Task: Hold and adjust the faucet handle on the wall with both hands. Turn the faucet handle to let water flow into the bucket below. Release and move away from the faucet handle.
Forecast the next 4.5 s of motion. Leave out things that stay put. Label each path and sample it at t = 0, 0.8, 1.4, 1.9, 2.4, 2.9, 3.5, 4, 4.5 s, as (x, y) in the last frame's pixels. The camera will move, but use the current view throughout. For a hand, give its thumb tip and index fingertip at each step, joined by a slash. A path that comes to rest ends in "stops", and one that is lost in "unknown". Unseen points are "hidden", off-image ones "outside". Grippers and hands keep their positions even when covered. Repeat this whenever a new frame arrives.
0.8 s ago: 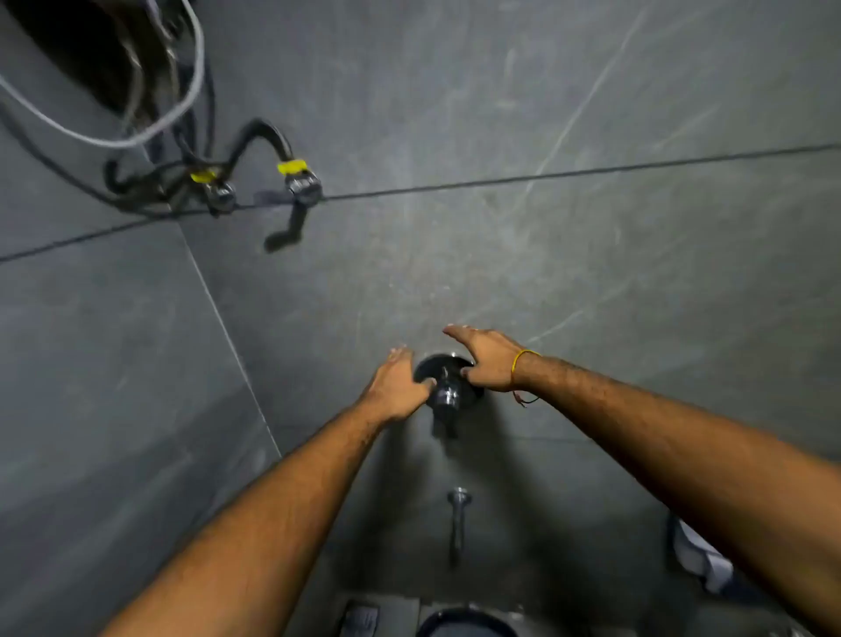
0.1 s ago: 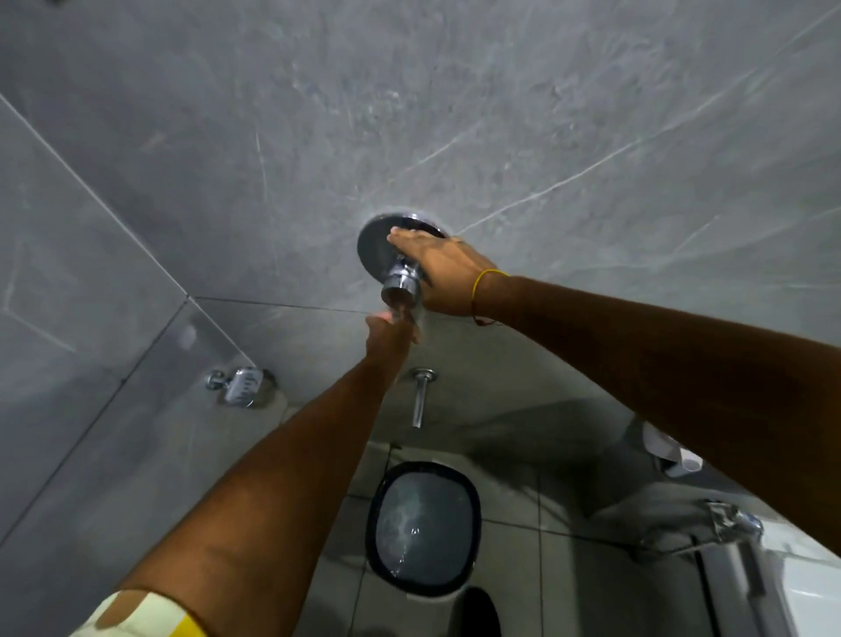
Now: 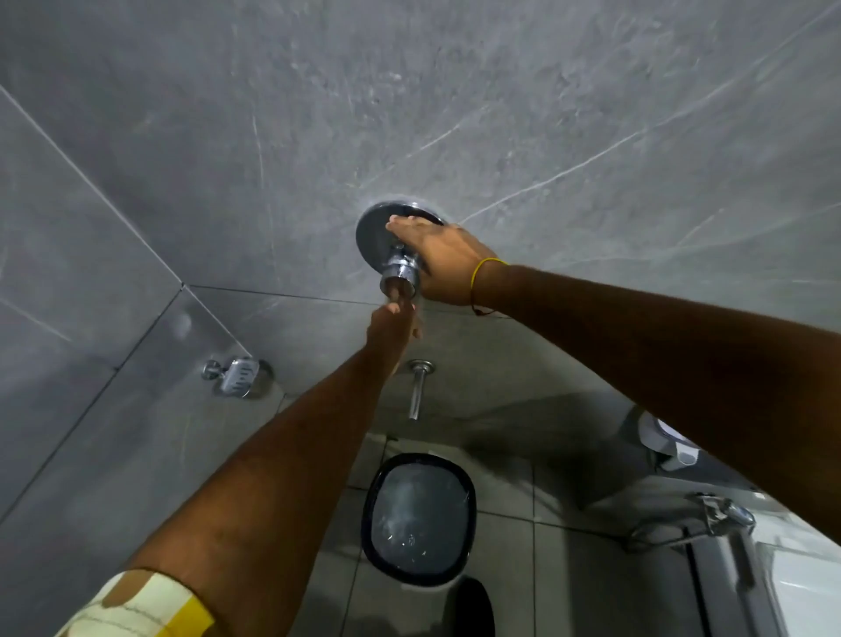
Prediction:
left hand: (412, 312)/(417, 326) (398, 311)/(396, 327) (397, 326)/(396, 325) (399, 324)/(400, 326) (400, 332)/(401, 330) (404, 335)/(402, 332) (405, 330)/(402, 333) (405, 330)/(401, 333) (371, 357)/(365, 327)
right hand: (408, 276)/(398, 226) (421, 275)/(391, 224) (412, 264)/(395, 229) (428, 238)/(422, 239) (421, 237)/(413, 238) (418, 235)/(414, 239) (422, 237)/(420, 235) (423, 246)/(421, 243) (395, 251)/(393, 231)

